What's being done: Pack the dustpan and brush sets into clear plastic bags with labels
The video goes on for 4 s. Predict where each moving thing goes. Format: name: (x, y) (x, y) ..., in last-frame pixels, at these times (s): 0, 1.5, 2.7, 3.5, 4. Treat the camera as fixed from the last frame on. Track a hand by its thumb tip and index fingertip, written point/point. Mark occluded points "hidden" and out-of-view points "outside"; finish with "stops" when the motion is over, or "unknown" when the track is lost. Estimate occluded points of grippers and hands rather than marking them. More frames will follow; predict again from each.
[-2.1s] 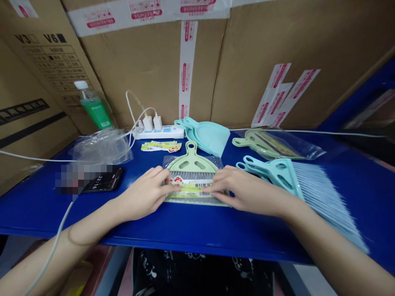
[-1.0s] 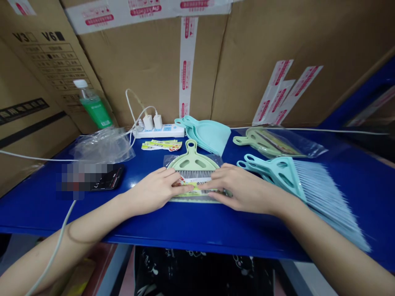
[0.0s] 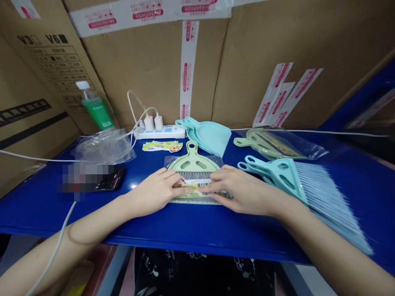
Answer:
left hand: (178, 190)/(193, 189) (167, 187)/(166, 194) (167, 188)/(163, 193) (164, 183)/(163, 181) (167, 186)/(165, 180)
right hand: (211, 194)/(197, 195) (220, 187)/(234, 193) (227, 185)/(228, 184) (219, 175)/(208, 147) (213, 159)/(210, 147)

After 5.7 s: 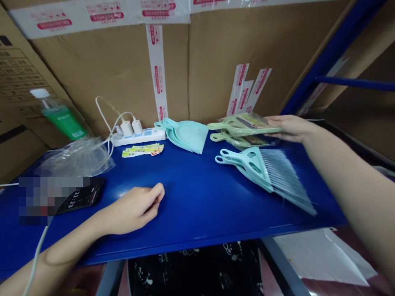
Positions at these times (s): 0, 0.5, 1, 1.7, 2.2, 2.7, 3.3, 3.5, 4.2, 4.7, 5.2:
teal dustpan: (189, 134) (189, 134) (189, 134) (189, 134) (189, 134) (190, 135) (194, 136) (193, 139) (169, 173) (169, 190) (168, 191)
teal hand brush: (262, 165) (262, 165) (262, 165) (262, 165) (258, 171) (261, 168) (263, 169) (263, 168) (253, 154) (220, 166) (213, 175)
left hand: (158, 203)/(156, 207) (157, 203)/(155, 209) (157, 205)/(158, 210) (161, 197)/(164, 203) (185, 185)/(187, 185) (189, 153)/(191, 153) (191, 151)/(192, 155) (190, 159)/(192, 163) (174, 201)/(176, 200) (183, 227)/(190, 218) (184, 226)/(193, 217)

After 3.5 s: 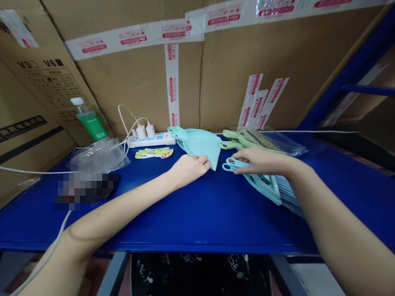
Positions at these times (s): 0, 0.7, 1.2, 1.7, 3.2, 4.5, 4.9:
teal dustpan: (201, 146) (175, 175) (175, 190) (174, 191) (179, 194) (181, 200) (181, 200)
teal hand brush: (270, 179) (260, 165) (227, 173) (220, 181) (224, 187) (190, 189) (187, 188)
left hand: (197, 164)/(200, 168) (178, 201)/(181, 201) (186, 227)/(193, 221) (187, 226)/(196, 220) (159, 180)/(155, 180) (165, 190)/(163, 185) (163, 188)/(160, 185)
right hand: (232, 172)/(233, 171) (223, 167)/(217, 159) (199, 177)/(190, 165) (192, 190)/(184, 179) (233, 194)/(220, 163) (221, 169)/(215, 159) (238, 172)/(224, 166)

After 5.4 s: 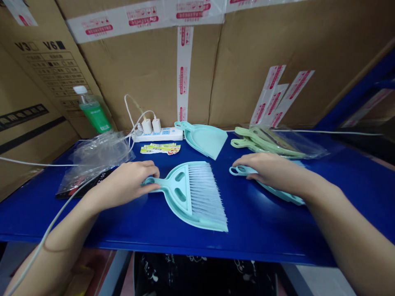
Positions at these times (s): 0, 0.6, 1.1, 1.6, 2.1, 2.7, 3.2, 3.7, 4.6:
teal dustpan: (191, 197) (193, 195) (202, 195) (205, 195) (204, 195) (204, 194) (205, 195) (206, 195) (200, 197)
teal hand brush: (189, 189) (190, 190) (199, 190) (202, 190) (201, 190) (201, 190) (202, 191) (202, 191) (198, 193)
teal hand brush: (283, 186) (281, 182) (282, 178) stops
left hand: (163, 186)/(157, 184) (166, 180)/(154, 189) (175, 176)/(170, 185) (180, 175)/(179, 180) (179, 176)/(179, 179) (179, 178)/(179, 180) (173, 177)/(180, 178) (168, 182)/(180, 178) (160, 183)/(174, 183)
right hand: (249, 174)/(231, 171) (229, 179)/(216, 163) (209, 204)/(196, 170) (200, 202)/(188, 171) (198, 201)/(188, 172) (198, 202)/(187, 174) (201, 194)/(191, 171) (201, 195)/(192, 171) (208, 169)/(200, 155)

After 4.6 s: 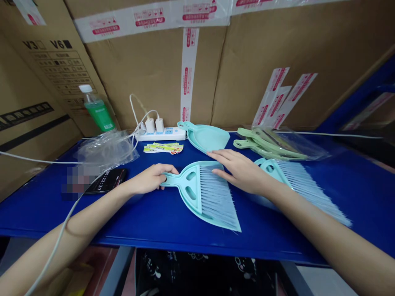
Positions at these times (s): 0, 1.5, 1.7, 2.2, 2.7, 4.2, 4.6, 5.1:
yellow-green paper label: hidden (202, 158) (208, 167) (211, 183) (215, 197) stops
left hand: (164, 182)/(178, 182) (166, 178)/(173, 185) (171, 175)/(174, 185) stops
right hand: (211, 168)/(204, 155) (215, 165)/(222, 171) (214, 180)/(228, 186) (216, 204)/(228, 209) (213, 213)/(202, 170) (210, 178)/(203, 159) (207, 171)/(199, 160) (206, 177)/(197, 166)

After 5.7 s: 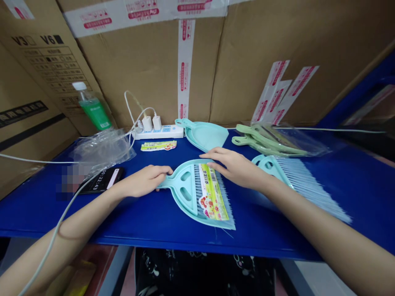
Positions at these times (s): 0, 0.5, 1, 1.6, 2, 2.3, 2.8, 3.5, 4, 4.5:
teal dustpan: (196, 194) (198, 196) (199, 198) (198, 198) (198, 198) (199, 199) (211, 198) (206, 194) stops
teal hand brush: (195, 189) (196, 191) (197, 193) (197, 193) (197, 193) (197, 194) (208, 192) (204, 188) stops
yellow-green paper label: (212, 193) (214, 196) (215, 198) (215, 198) (215, 198) (215, 198) (228, 198) (221, 194) stops
clear plastic bag: hidden hidden (103, 149) (102, 152) (107, 156) (111, 159) (121, 170) (128, 173) (132, 174) (138, 174)
left hand: (169, 174)/(170, 184) (169, 176)/(173, 184) (160, 164)/(162, 168) (126, 157)/(131, 156) (139, 165)/(145, 164) (151, 173)/(153, 175) (157, 186)/(165, 189) (164, 183)/(164, 170) (167, 188)/(170, 171) (167, 186)/(169, 163)
right hand: (207, 163)/(196, 159) (210, 160)/(202, 163) (211, 161)/(205, 166) (211, 161)/(205, 166) (210, 161)/(204, 165) (210, 161)/(204, 166) (217, 160)/(212, 167) (219, 158)/(215, 165) stops

